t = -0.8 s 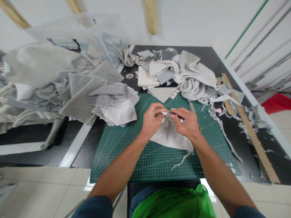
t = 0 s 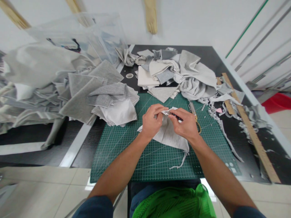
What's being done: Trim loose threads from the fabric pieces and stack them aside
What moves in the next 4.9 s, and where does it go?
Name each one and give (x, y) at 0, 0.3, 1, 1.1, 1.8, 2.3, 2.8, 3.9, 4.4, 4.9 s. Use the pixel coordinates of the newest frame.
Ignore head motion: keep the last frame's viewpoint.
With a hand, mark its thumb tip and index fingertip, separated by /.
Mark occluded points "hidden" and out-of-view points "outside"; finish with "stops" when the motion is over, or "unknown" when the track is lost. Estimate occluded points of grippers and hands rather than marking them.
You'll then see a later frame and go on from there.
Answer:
light grey fabric piece: (167, 133) (168, 133) (163, 132) (161, 131) (164, 130) (162, 133) (161, 135) (163, 132) stops
small black thread snips: (175, 116) (180, 114) (181, 113) (180, 113) (185, 111) (179, 114) (173, 118) (179, 115) (181, 113) (175, 113)
left hand: (162, 112)/(167, 109) (164, 111)/(166, 109) (150, 106)/(146, 102) (147, 106)/(143, 102) (160, 117)/(161, 120) (164, 119)/(165, 119) (169, 115)/(167, 114) (171, 115)/(169, 115) (170, 115)/(169, 115) (167, 111)/(166, 110)
right hand: (170, 115)/(167, 113) (173, 113)/(172, 111) (177, 117)/(174, 112) (178, 117)/(175, 114) (175, 112)/(178, 107) (169, 116)/(171, 111) (164, 123)/(164, 115) (168, 116)/(168, 113) (172, 112)/(174, 110) (170, 115)/(169, 109)

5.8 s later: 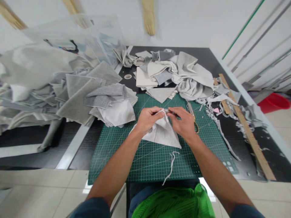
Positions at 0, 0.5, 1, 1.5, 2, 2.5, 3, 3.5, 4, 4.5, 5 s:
light grey fabric piece: (161, 131) (162, 131) (162, 131) (162, 132) (161, 132) (161, 132) (161, 132) (160, 128) (160, 127) (164, 123) (162, 114)
small black thread snips: (174, 113) (174, 114) (176, 113) (173, 114) (172, 115) (171, 115) (172, 116) (182, 111) (178, 113) (183, 112) (182, 110)
left hand: (166, 114)/(166, 112) (167, 114)/(166, 112) (167, 114)/(166, 112) (165, 112)/(164, 112) (165, 115)/(166, 114) (165, 115)/(166, 114) (165, 115)/(166, 115) (163, 110)/(160, 111) (158, 106)/(155, 105) (158, 114)/(158, 114) (149, 101)/(156, 100)
right hand: (169, 114)/(167, 110) (169, 114)/(167, 111) (170, 113)/(168, 111) (168, 115)/(168, 112) (167, 116)/(165, 114) (167, 116)/(165, 115) (167, 117)/(166, 116) (174, 110)/(173, 106) (167, 115)/(169, 114) (181, 103)/(177, 105) (173, 109)/(174, 107)

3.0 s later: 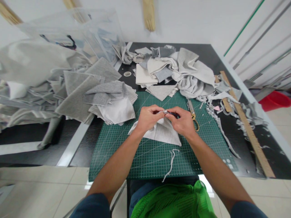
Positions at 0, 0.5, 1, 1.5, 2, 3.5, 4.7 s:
light grey fabric piece: (161, 130) (160, 126) (160, 124) (164, 121) (162, 112) (158, 112) (122, 107)
small black thread snips: (172, 113) (183, 109) (179, 111) (183, 109) (182, 108) (182, 107) (129, 101)
left hand: (165, 113)/(166, 113) (163, 107)/(160, 108) (158, 103)/(155, 103) (158, 112)/(158, 112) (149, 98)/(156, 98) (145, 104)/(146, 104) (112, 111)/(113, 102)
right hand: (167, 115)/(166, 113) (174, 107)/(173, 104) (167, 113)/(169, 111) (181, 101)/(177, 103) (174, 106)/(174, 105) (178, 108)/(175, 107) (129, 104)/(127, 102)

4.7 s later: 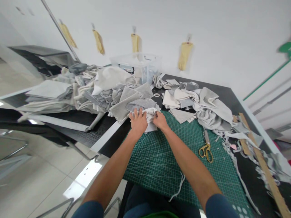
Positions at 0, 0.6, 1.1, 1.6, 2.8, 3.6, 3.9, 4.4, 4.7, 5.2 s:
grey fabric piece: (181, 116) (182, 115) (186, 127) (184, 134) (181, 132) (182, 141) (185, 147) (186, 150) (181, 151) (181, 150)
small black thread snips: (156, 116) (174, 123) (194, 131) (200, 133) (193, 136) (191, 137) (197, 133) (198, 136) (192, 136) (191, 136)
left hand: (145, 120)/(147, 113) (166, 122)/(169, 121) (177, 130)/(179, 128) (177, 121)/(176, 123) (179, 138)/(178, 126) (178, 138)/(184, 135) (181, 133)/(178, 137) (181, 142)/(183, 136) (184, 141)/(185, 133) (184, 141)/(183, 138)
right hand: (155, 118)/(154, 116) (181, 124)/(179, 123) (192, 131)/(190, 129) (196, 129)/(192, 132) (187, 134)/(186, 132) (185, 138)/(185, 133) (191, 130)/(191, 128) (192, 137)/(191, 131) (188, 136)/(186, 131) (184, 136)/(187, 130)

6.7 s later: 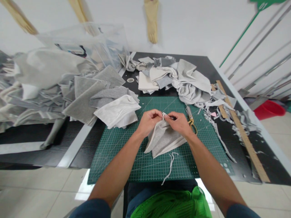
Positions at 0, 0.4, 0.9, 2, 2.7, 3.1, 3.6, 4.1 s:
right hand: (164, 117)/(166, 121) (166, 118)/(165, 120) (165, 117)/(166, 121) (167, 116)/(166, 116) (168, 116)/(169, 111) (165, 117)/(166, 108) (164, 117)/(162, 112) (164, 117)/(162, 113)

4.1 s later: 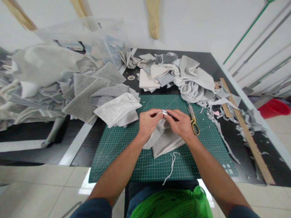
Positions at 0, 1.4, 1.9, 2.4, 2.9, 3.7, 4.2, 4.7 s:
grey fabric piece: (165, 137) (165, 137) (164, 137) (165, 135) (165, 134) (159, 128) (160, 135) (159, 130)
small black thread snips: (170, 115) (171, 116) (170, 116) (176, 110) (178, 112) (179, 115) (173, 116) (178, 114)
left hand: (163, 113)/(164, 112) (165, 114)/(165, 113) (164, 114)/(165, 113) (166, 113)/(166, 113) (163, 110)/(164, 112) (145, 102)/(145, 105) (163, 122)/(168, 113) (155, 118)/(152, 116)
right hand: (166, 116)/(163, 112) (166, 116)/(163, 113) (166, 116)/(163, 113) (174, 111)/(170, 110) (173, 112)/(172, 108) (173, 117)/(172, 114) (168, 120)/(167, 113) (172, 118)/(172, 113)

